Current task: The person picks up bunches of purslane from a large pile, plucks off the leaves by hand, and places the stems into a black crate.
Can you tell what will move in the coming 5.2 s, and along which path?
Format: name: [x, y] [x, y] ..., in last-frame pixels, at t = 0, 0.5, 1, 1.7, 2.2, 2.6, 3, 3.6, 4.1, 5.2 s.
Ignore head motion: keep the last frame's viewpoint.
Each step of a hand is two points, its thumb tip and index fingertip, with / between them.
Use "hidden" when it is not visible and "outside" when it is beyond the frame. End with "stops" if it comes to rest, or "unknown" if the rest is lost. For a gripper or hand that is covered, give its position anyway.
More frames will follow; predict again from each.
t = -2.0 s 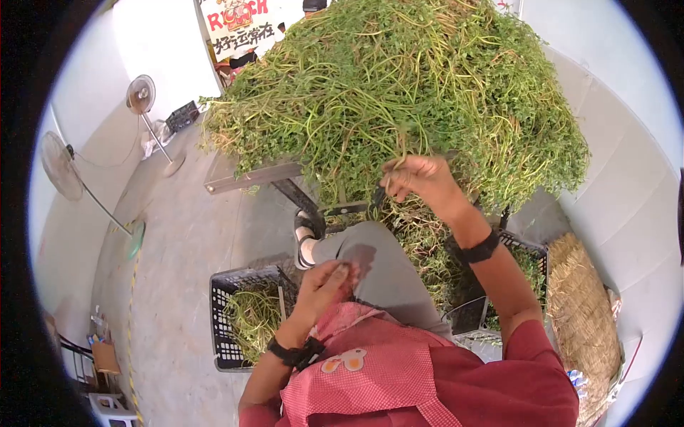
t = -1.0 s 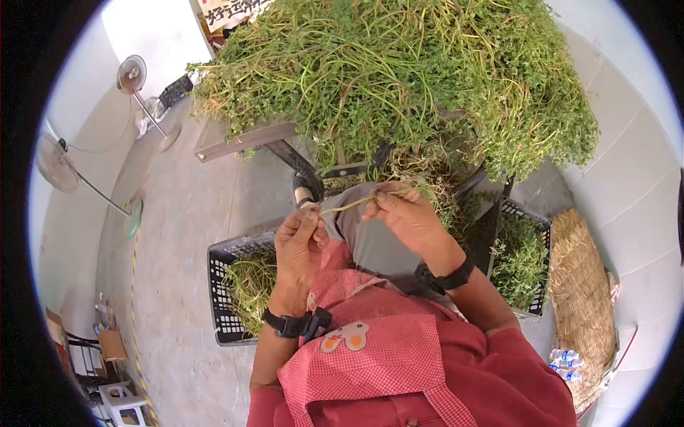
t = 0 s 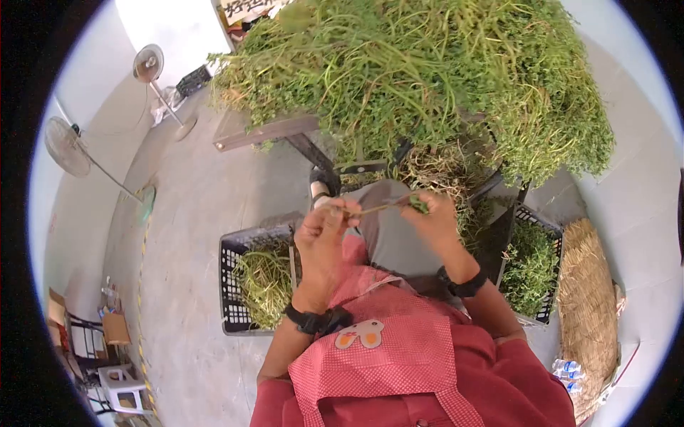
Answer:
thin purslane stem: [372, 209] [355, 234] hidden hidden hidden hidden hidden hidden hidden hidden
small wilted purslane sprig: hidden hidden hidden [434, 94] [483, 122] hidden hidden hidden hidden hidden
bunch of long purslane stems: hidden hidden hidden hidden hidden hidden [412, 57] [391, 58] [400, 106] [228, 192]
left hand: [335, 212]/[341, 204] [360, 226]/[365, 221] [244, 260]/[235, 252] [306, 249]/[309, 245] [311, 250]/[315, 248] [311, 260]/[315, 257] [313, 245]/[313, 242] [364, 157]/[365, 149] [388, 109]/[404, 80] [186, 176]/[209, 181]
right hand: [401, 211]/[401, 202] [451, 195]/[456, 189] [426, 91]/[430, 90] [456, 85]/[442, 89] [481, 112]/[474, 118] [433, 82]/[443, 92] [438, 72]/[442, 76] [410, 79]/[414, 78] [406, 111]/[403, 97] [357, 101]/[354, 72]

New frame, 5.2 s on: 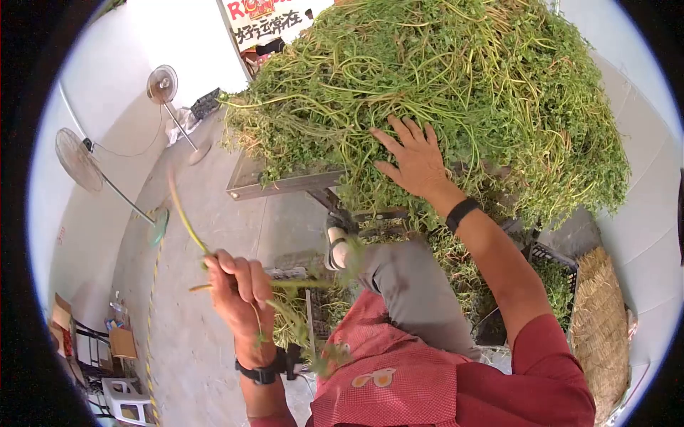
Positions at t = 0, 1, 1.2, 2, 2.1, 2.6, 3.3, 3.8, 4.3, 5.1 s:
bunch of long purslane stems: [251, 282] [341, 299] [331, 254] [312, 252] [339, 275] [386, 316] [375, 324] [404, 312] [391, 296] [391, 289]
left hand: [204, 264]/[229, 270] [308, 275]/[325, 294] [308, 223]/[324, 233] [329, 267]/[334, 280] [356, 319]/[360, 330] [394, 332]/[400, 342] [353, 273]/[385, 283] [419, 304]/[435, 316] [378, 287]/[403, 244] [363, 270]/[389, 269]
right hand: [380, 162]/[377, 129] [354, 127]/[350, 127] [351, 195]/[350, 183] [338, 153]/[318, 145] [338, 151]/[317, 143] [343, 162]/[313, 149] [495, 252]/[491, 232] [404, 287]/[395, 294] [399, 313]/[398, 293] [395, 309]/[397, 298]

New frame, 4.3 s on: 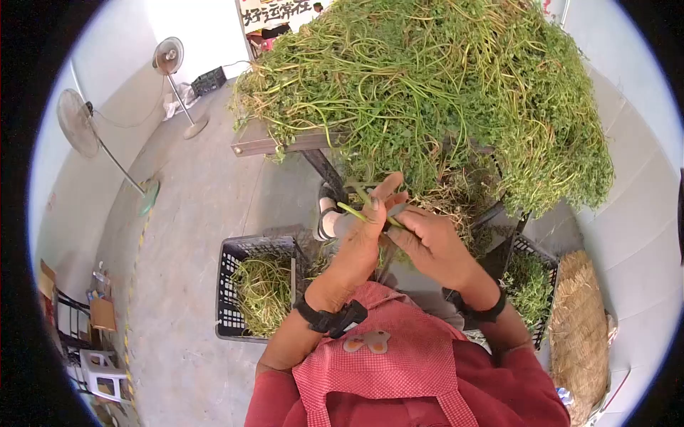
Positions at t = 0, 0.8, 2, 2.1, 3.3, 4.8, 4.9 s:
bunch of long purslane stems: [385, 219] [382, 232] [396, 243] [389, 248] [373, 265] [363, 272] [363, 270]
left hand: [376, 196]/[397, 179] [357, 212]/[381, 214] [364, 222]/[384, 227] [356, 220]/[372, 230] [335, 212]/[337, 237] [314, 209]/[323, 246] [316, 208]/[326, 244]
right hand: [392, 235]/[391, 220] [384, 250]/[386, 244] [381, 260]/[381, 256] [382, 274]/[382, 272] [415, 248]/[406, 248] [377, 282]/[369, 282] [378, 276]/[371, 276]

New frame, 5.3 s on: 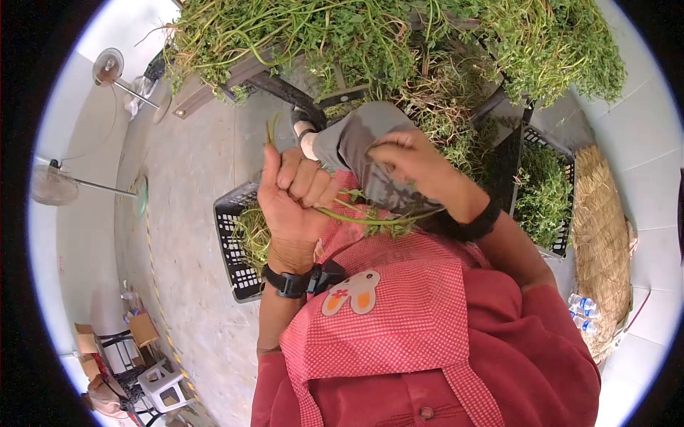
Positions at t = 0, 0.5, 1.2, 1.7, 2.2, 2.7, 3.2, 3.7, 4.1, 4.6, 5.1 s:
bunch of long purslane stems: [333, 213] [326, 211] [339, 208] [324, 188] [335, 191] [375, 200] [362, 201] [354, 194] [340, 197] [334, 196] [313, 198]
left hand: [267, 144]/[282, 184] [249, 147]/[266, 186] [267, 147]/[285, 188] [245, 155]/[261, 182] [254, 154]/[272, 187] [299, 140]/[315, 181] [272, 135]/[284, 170] [270, 136]/[278, 173] [247, 141]/[262, 183] [237, 142]/[261, 187] [207, 149]/[231, 190]
right hand: [373, 153]/[375, 156] [366, 206]/[361, 215] [353, 182]/[362, 181] [398, 202]/[389, 210] [365, 194]/[354, 200] [391, 192]/[395, 192] [470, 197]/[466, 203] [517, 154]/[516, 140] [395, 197]/[379, 194] [378, 141]/[384, 147] [380, 206]/[369, 216]

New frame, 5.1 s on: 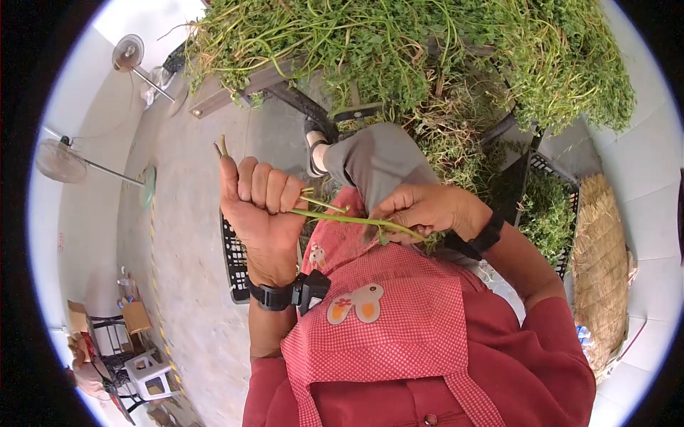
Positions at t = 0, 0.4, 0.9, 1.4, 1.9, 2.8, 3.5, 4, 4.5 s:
bunch of long purslane stems: [321, 213] [319, 216] [303, 203] [372, 224] [322, 221] [264, 212] hidden hidden hidden
left hand: [223, 156]/[243, 198] [221, 164]/[241, 204] [212, 165]/[230, 200] [285, 163]/[298, 207] [250, 182]/[259, 215] [207, 197]/[232, 180] [209, 228]/[200, 231] [268, 229]/[276, 229] [276, 213]/[286, 214]
right hand: [383, 226]/[372, 234] [377, 224]/[373, 232] [407, 222]/[404, 230] [440, 140]/[442, 142] [572, 195]/[576, 199] [431, 173]/[436, 150] [387, 190]/[396, 139] [371, 10]/[378, 2] outside

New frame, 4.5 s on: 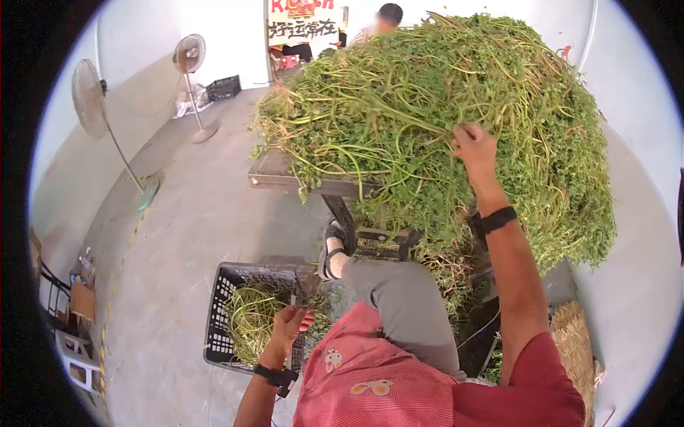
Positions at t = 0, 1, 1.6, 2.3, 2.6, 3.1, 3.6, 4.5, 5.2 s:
forked purslane stalk: [427, 126] [448, 281] [421, 307] [387, 352] [342, 311] [350, 312] [358, 320] [337, 317] [356, 332]
left hand: [305, 310]/[310, 312] [396, 311]/[401, 298] [410, 317]/[413, 310] [397, 308]/[395, 304] [291, 247]/[306, 249] [305, 253]/[317, 260] [302, 263]/[319, 270] [277, 275]/[294, 281] [327, 283]/[339, 289]
right hand: [449, 134]/[451, 129] [491, 258]/[487, 252] [433, 297]/[427, 292] [399, 365]/[399, 348] [485, 287]/[495, 261] [415, 312]/[397, 317] [391, 340]/[383, 343] [469, 248]/[468, 244] [515, 225]/[510, 225]

